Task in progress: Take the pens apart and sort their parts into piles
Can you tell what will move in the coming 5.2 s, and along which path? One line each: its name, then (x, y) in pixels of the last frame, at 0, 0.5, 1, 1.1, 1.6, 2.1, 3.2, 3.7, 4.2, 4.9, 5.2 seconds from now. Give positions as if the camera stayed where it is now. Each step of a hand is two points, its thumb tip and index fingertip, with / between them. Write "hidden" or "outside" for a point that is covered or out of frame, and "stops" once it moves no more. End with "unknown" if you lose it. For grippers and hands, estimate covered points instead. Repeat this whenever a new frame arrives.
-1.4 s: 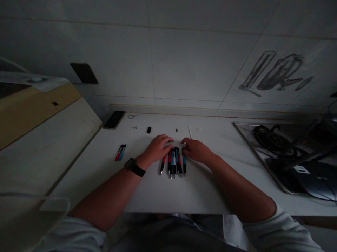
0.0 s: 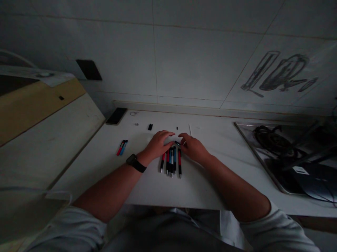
blue pen barrel: (177, 143) (174, 134) (175, 134) (174, 135) (173, 133) (171, 133) (172, 134) (173, 136) (167, 132) (162, 133) (140, 130)
black pen grip: (186, 148) (186, 137) (185, 135) (185, 136) (183, 134) (181, 135) (181, 136) (185, 139) (189, 139) stops
left hand: (173, 143)/(176, 136) (165, 133)/(166, 132) (166, 135)/(166, 133) (166, 135)/(166, 133) (164, 133)/(164, 132) (163, 132)/(164, 131) (164, 132)/(164, 132) (165, 134)/(166, 133) (159, 129)/(160, 129) (158, 130)/(158, 128) (139, 122)/(139, 121)
right hand: (183, 146)/(178, 138) (182, 139)/(180, 138) (183, 135)/(182, 138) (183, 136)/(181, 138) (183, 136)/(183, 136) (183, 137)/(183, 137) (181, 139)/(182, 139) (180, 140)/(179, 138) (184, 139)/(182, 140) stops

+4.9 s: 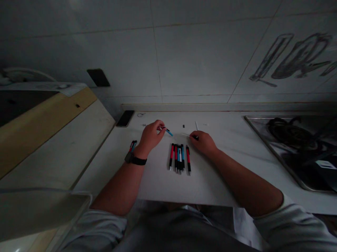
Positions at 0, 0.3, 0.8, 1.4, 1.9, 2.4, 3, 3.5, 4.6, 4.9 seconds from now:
blue pen barrel: (168, 132) (147, 131) (140, 148) (139, 149) (133, 149) stops
black pen grip: (195, 137) (196, 138) (196, 138) (196, 138) (195, 137) (195, 135) (182, 136) (178, 138) (173, 136) (173, 136)
white ink refill: (185, 134) (186, 134) (185, 135) (186, 135) (184, 135) (187, 129) (193, 130) (194, 130) (200, 127) (200, 128)
left hand: (165, 129)/(164, 127) (146, 123)/(146, 122) (142, 140)/(143, 140) (143, 142)/(142, 142) (139, 142)/(138, 142) (141, 139)/(140, 138) (186, 140)/(184, 136) (182, 141)/(183, 137) (179, 137)/(178, 138) (179, 137)/(178, 138)
right hand: (192, 138)/(190, 138) (192, 138)/(190, 138) (192, 138)/(190, 138) (192, 138)/(190, 139) (190, 137)/(189, 138) (188, 133)/(189, 134) (188, 133)/(189, 134) (189, 132)/(190, 133) (202, 128)/(201, 124) (204, 129)/(202, 127)

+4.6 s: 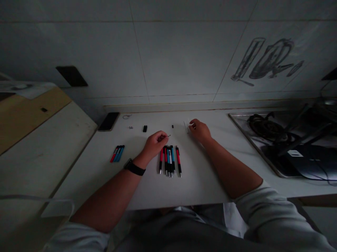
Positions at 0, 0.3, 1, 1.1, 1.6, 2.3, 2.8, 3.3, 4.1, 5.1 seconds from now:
small dark pen part: (170, 135) (169, 135) (169, 135) (169, 135) (168, 134) (172, 121) (174, 126) stops
left hand: (168, 139)/(167, 139) (168, 138)/(167, 139) (168, 139)/(167, 139) (168, 138)/(167, 139) (168, 137)/(167, 138) (163, 132)/(163, 132) stops
right hand: (190, 127)/(190, 124) (193, 128)/(191, 127) (188, 129)/(187, 127) (188, 129)/(187, 127) (185, 128)/(183, 126) (175, 120)/(174, 121) (176, 124)/(175, 125) (177, 126)/(176, 125) (183, 117)/(181, 116) (200, 124)/(196, 122)

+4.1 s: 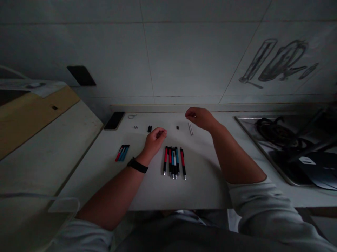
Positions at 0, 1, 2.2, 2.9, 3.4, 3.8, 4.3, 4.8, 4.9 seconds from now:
black pen grip: hidden hidden (169, 140) (174, 133) stops
left hand: (166, 132)/(166, 133) (168, 133)/(167, 134) (174, 142)/(171, 133) (169, 135)/(169, 132) stops
right hand: (188, 118)/(186, 118) (204, 126)/(201, 123) (176, 136)/(179, 139) (180, 133)/(179, 137) (178, 133)/(179, 141) (178, 135)/(178, 140) (177, 136)/(176, 137) (178, 135)/(178, 139) (178, 135)/(178, 136)

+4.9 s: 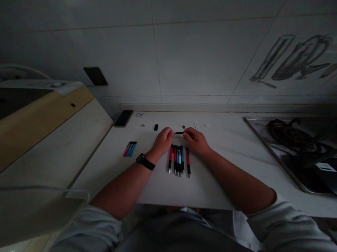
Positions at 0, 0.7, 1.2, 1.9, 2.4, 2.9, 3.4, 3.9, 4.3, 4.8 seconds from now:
silver pen tip: (174, 133) hidden hidden hidden hidden hidden hidden hidden (144, 126) (144, 126)
left hand: (174, 132)/(174, 137) (146, 124)/(147, 124) (145, 126)/(147, 126) (143, 126)/(145, 126) (143, 127)/(145, 125) unknown

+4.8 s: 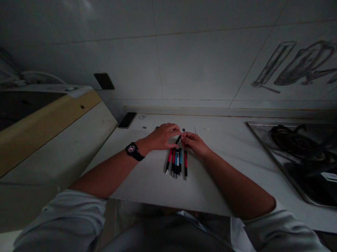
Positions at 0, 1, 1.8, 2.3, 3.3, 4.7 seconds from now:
black pen grip: (178, 140) (159, 128) (159, 128) (159, 129) (159, 129) hidden
red pen with black grip: (186, 165) (186, 165) (186, 165) (186, 165) (178, 141) (178, 134)
left hand: (178, 146)/(182, 135) (160, 133)/(162, 127) (159, 132)/(162, 126) (174, 136)/(177, 131) (176, 141)/(177, 141) (167, 133)/(167, 132)
right hand: (181, 137)/(181, 139) (181, 138)/(181, 138) (182, 138)/(181, 138) (185, 153)/(185, 149) (181, 144)/(179, 137) (189, 135)/(188, 137)

